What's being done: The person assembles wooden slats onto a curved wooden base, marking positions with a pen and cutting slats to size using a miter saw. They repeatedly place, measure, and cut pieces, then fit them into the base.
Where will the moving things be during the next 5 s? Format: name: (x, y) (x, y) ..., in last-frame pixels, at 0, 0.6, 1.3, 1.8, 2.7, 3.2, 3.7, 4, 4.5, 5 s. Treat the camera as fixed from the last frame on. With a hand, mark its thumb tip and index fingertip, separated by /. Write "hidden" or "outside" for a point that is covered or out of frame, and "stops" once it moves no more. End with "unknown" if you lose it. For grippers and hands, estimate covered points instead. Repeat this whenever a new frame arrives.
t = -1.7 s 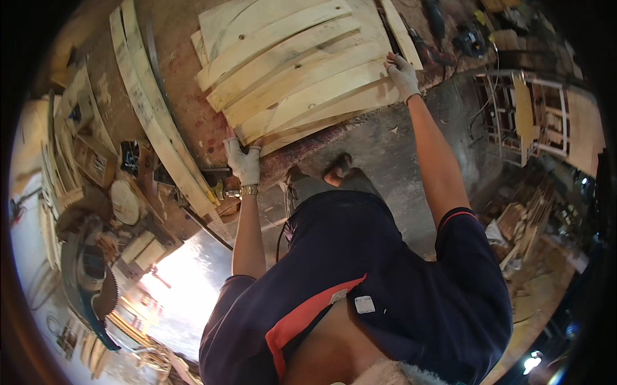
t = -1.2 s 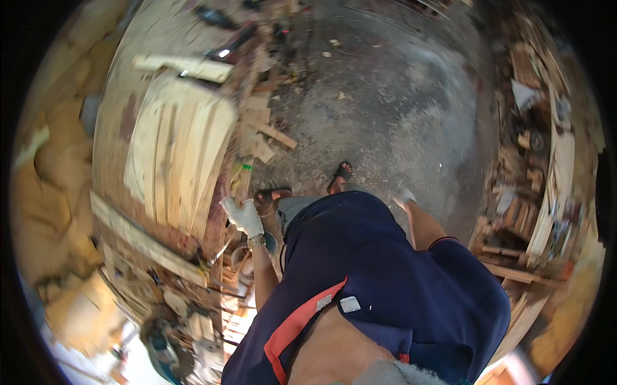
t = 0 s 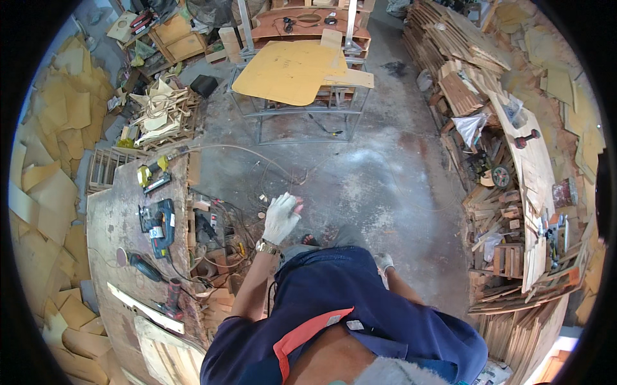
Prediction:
thin curved tan template strip: (348, 78) (348, 78) (347, 82) (251, 143) outside outside outside outside (186, 384) outside
left hand: (300, 207)/(298, 202) (293, 170)/(290, 167) (304, 183)/(298, 181) (284, 267)/(274, 268) outside outside outside outside/(181, 382) outside outside
right hand: (372, 255)/(372, 256) (352, 113)/(355, 113) (344, 91)/(345, 81) (257, 161)/(257, 162) (225, 374)/(224, 370) (204, 379)/(206, 378) outside (174, 380)/(164, 358) (185, 331)/(186, 327) (192, 334)/(193, 330)

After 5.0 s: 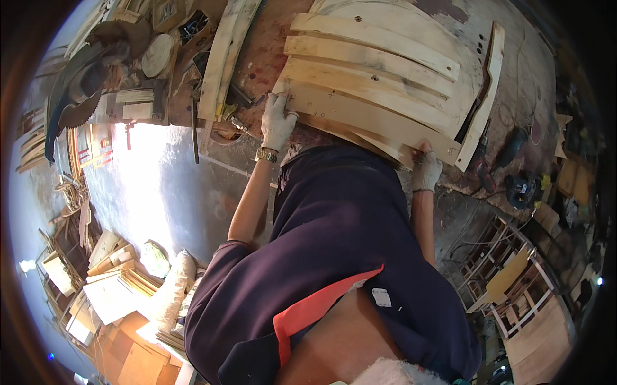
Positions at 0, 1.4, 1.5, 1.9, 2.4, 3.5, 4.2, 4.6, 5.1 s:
left hand: (293, 112)/(288, 98) (292, 109)/(290, 96) (291, 109)/(288, 99) (291, 110)/(288, 105) (289, 110)/(287, 106) (328, 112)/(305, 99) (329, 109)/(309, 95) stops
right hand: (428, 143)/(429, 142) (431, 148)/(443, 131) (431, 147)/(444, 130) (439, 150)/(445, 128) (438, 149)/(446, 130) (438, 150)/(445, 131) (415, 377)/outside (397, 368)/outside (447, 79)/(443, 61)

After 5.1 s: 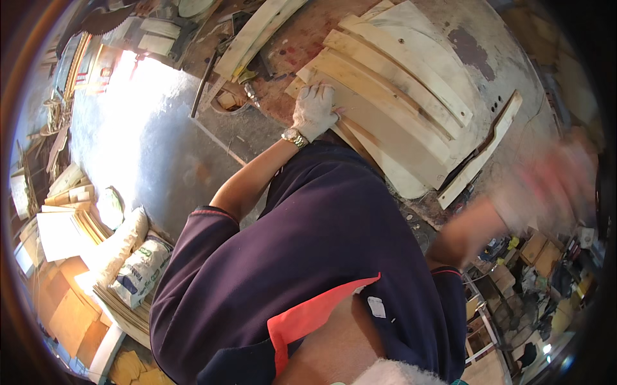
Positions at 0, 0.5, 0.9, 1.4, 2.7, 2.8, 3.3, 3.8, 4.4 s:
blue and white marker pen: hidden (340, 125) (336, 114) (365, 105) (347, 87) (347, 87) (348, 88) (379, 108) (371, 110)
left hand: (343, 110)/(329, 89) (336, 103)/(328, 101) (333, 103)/(326, 101) (340, 113)/(325, 99) (332, 113)/(325, 96) (332, 113)/(325, 96) (332, 113)/(325, 95) (343, 113)/(324, 97) (340, 112)/(324, 96)
right hand: (480, 115)/(479, 101) (337, 111)/(332, 124) (335, 119)/(342, 122) (370, 102)/(365, 98) (335, 89)/(342, 89) (335, 89)/(343, 90) (336, 89)/(342, 89) (366, 103)/(368, 106) (356, 106)/(360, 105)

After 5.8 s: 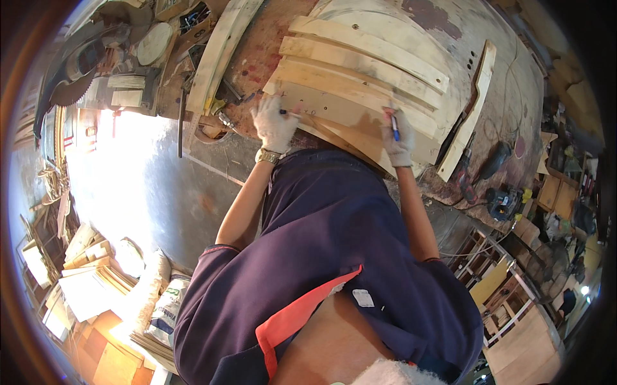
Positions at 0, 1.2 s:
thin curved tan template strip: (355, 116) (361, 95)
blue and white marker pen: (394, 126) (450, 136)
left hand: (299, 104)/(282, 99) (274, 79)/(269, 80)
right hand: (387, 116)/(387, 110) (443, 130)/(451, 124)

